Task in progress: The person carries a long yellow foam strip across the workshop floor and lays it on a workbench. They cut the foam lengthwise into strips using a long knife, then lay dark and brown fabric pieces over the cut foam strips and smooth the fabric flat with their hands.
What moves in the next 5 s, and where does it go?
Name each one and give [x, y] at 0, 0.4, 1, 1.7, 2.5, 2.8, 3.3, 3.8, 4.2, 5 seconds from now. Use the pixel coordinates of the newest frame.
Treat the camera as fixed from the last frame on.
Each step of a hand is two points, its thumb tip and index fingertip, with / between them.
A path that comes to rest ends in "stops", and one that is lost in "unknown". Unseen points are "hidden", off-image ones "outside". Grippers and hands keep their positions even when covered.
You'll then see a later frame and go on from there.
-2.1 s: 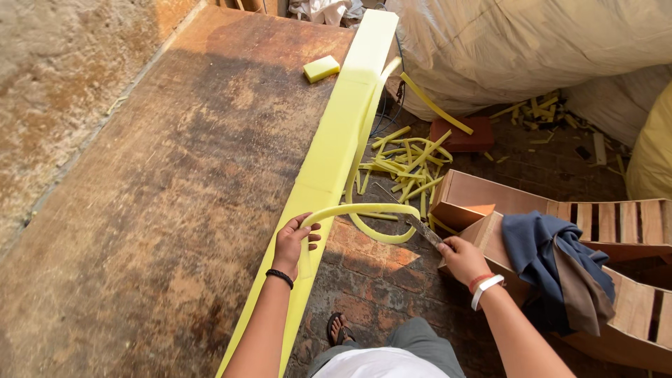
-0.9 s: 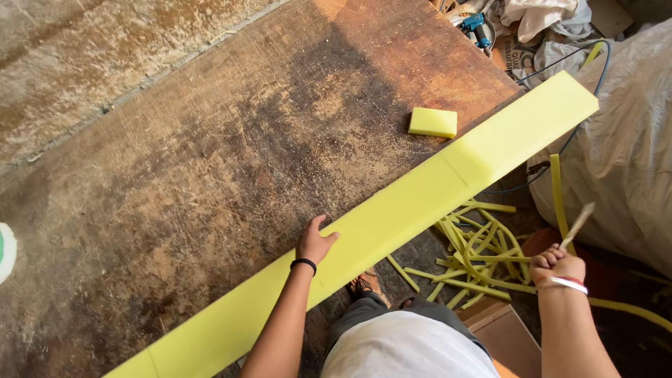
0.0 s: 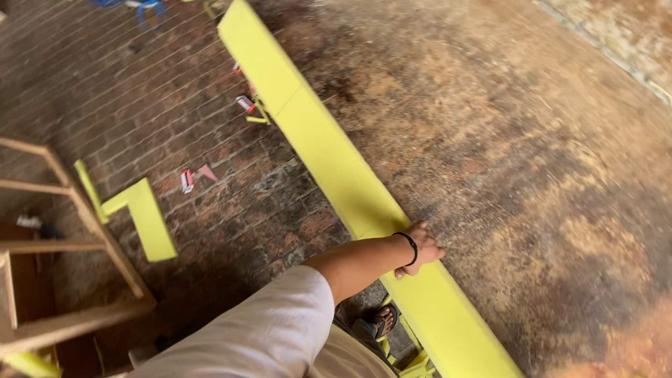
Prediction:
long yellow foam-covered plank: [404, 252] [386, 254] [341, 169] [380, 255] [402, 280] [388, 283] [387, 294] outside outside outside
long metal knife blade: hidden hidden hidden [454, 250] [477, 280] [455, 287] outside outside outside outside
left hand: [399, 269]/[426, 256] [386, 272]/[414, 256] [357, 184]/[356, 135] [345, 215]/[353, 216] [362, 268]/[410, 274] [336, 265]/[376, 265] [371, 309]/[403, 309] outside outside outside
right hand: [584, 333]/[636, 342] [500, 290]/[529, 280] [377, 239]/[389, 228] [443, 275]/[445, 272] [426, 306]/[426, 296] [400, 294]/[402, 287] outside outside outside outside

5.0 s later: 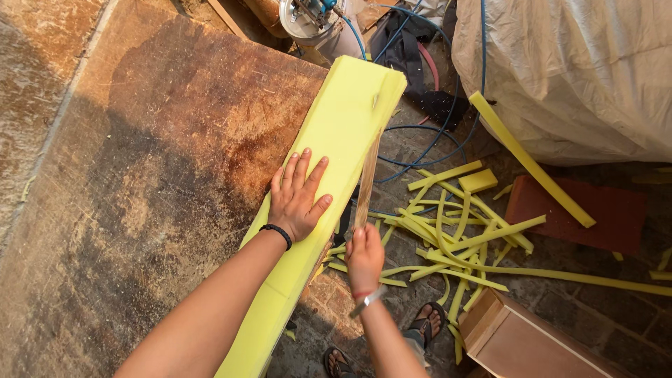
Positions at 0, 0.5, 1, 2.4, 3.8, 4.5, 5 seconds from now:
long yellow foam-covered plank: [257, 325] [253, 345] outside outside outside outside outside
long metal knife blade: [369, 173] [354, 198] [345, 183] [288, 340] outside outside outside
left hand: [330, 196]/[323, 158] [335, 192]/[327, 155] [301, 254]/[296, 216] [260, 344]/[261, 306] outside outside outside
right hand: [363, 214]/[357, 214] [344, 252]/[338, 252] [333, 267]/[327, 269] outside outside outside outside

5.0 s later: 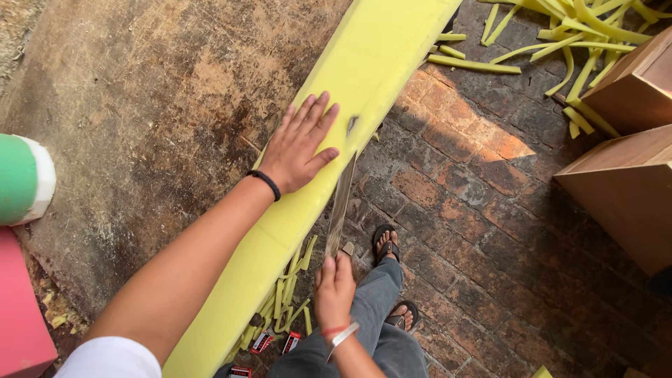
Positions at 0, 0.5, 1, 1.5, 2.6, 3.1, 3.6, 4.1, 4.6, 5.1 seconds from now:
long yellow foam-covered plank: [362, 79] [325, 124] [309, 155] [292, 192] [234, 291] [246, 259] [404, 3] stops
long metal knife blade: [342, 189] [324, 203] [312, 182] [283, 263] [238, 301] [219, 375] outside [449, 337] [541, 195] outside
thin yellow foam offcut strip: hidden hidden hidden hidden hidden [349, 162] [355, 147] [478, 94] [478, 91] [587, 25]
left hand: [336, 155]/[332, 109] [276, 235]/[272, 196] [281, 229]/[276, 190] [269, 211]/[277, 174] [212, 337]/[218, 295] [242, 318]/[232, 286] [243, 324]/[254, 303] [322, 374]/[349, 351] [458, 176]/[498, 144] [569, 10]/outside
right hand: [337, 237]/[332, 234] [312, 257]/[308, 258] [296, 264]/[292, 266] [264, 324]/[261, 326] outside outside outside outside [574, 278]/[577, 269] outside

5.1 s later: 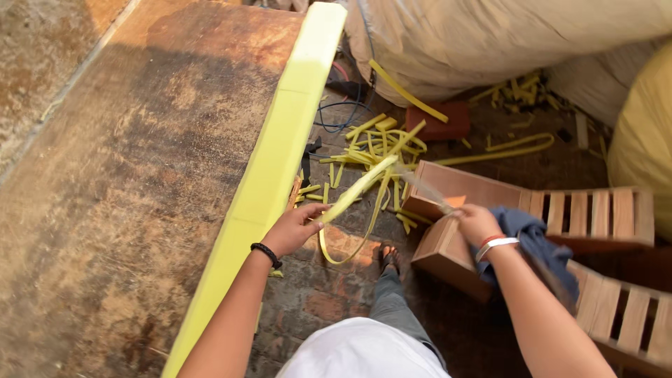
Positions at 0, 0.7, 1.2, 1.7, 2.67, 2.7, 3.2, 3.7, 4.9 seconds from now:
long yellow foam-covered plank: [262, 178] [246, 244] [264, 239] [264, 240] [267, 240] [266, 240] [262, 239] [256, 243] [258, 257]
long metal knife blade: [425, 190] [328, 120] [316, 101] [224, 215] [247, 222] [246, 222] [306, 239] [283, 98] [264, 106]
thin yellow foam offcut strip: [378, 173] [339, 94] [301, 125] [368, 146] stops
left hand: [322, 226]/[327, 209] [238, 235]/[217, 232] [245, 233]/[222, 225] [245, 231]/[226, 223] [247, 227]/[225, 220] [247, 228]/[225, 220] [245, 234]/[223, 226] [286, 141]/[272, 135] [286, 122]/[266, 114]
right hand: [456, 207]/[456, 207] [337, 155]/[339, 153] [328, 141]/[326, 130] [267, 230]/[255, 219] [283, 233]/[271, 224] [285, 234]/[273, 224] [363, 249]/[346, 240] [328, 116]/[318, 107] [310, 118]/[300, 113]

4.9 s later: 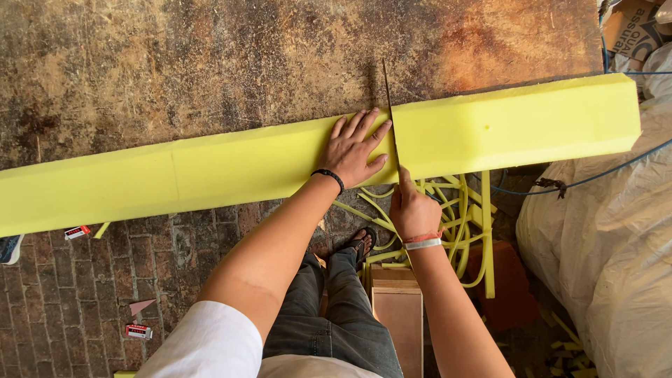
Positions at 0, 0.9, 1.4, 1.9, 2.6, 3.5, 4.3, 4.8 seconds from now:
long yellow foam-covered plank: [252, 163] [140, 205] outside outside outside outside outside outside
long metal knife blade: [392, 118] [390, 230] [158, 160] [91, 168] [114, 169] [119, 235] outside outside
left hand: [384, 157]/[387, 121] [308, 165]/[303, 134] [53, 174]/[44, 153] [55, 189]/[55, 162] [69, 195]/[66, 168] [66, 194]/[59, 165] [80, 190]/[73, 163] [112, 221]/[107, 202]
right hand: [398, 195]/[402, 176] [388, 303]/[395, 282] [136, 233]/[136, 207] [58, 241]/[61, 214] [72, 243]/[75, 219] [89, 281]/[91, 258] [21, 222]/[43, 207] outside

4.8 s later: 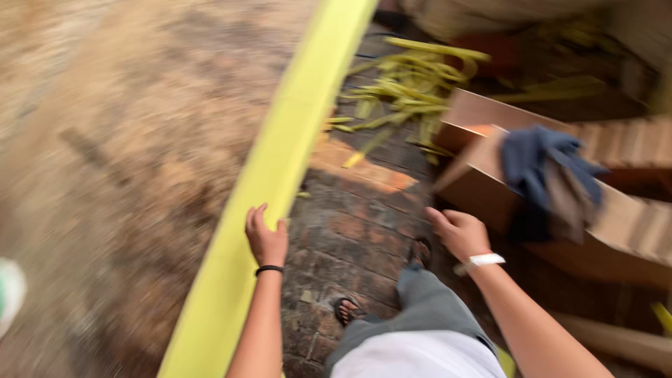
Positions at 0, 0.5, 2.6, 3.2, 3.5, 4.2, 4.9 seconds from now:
long yellow foam-covered plank: [275, 168] [275, 168] [275, 168] [275, 168] [275, 168] [242, 103] [230, 105]
dark blue and brown fabric: [551, 181] [572, 176] outside outside outside [396, 22] [375, 30]
left hand: [280, 221]/[264, 206] [421, 192]/[418, 183] outside [428, 52]/[417, 56] [369, 146]/[356, 136] [229, 149]/[220, 136] [199, 148]/[189, 132]
right hand: [431, 210]/[439, 232] [533, 216]/[543, 208] outside outside outside outside outside

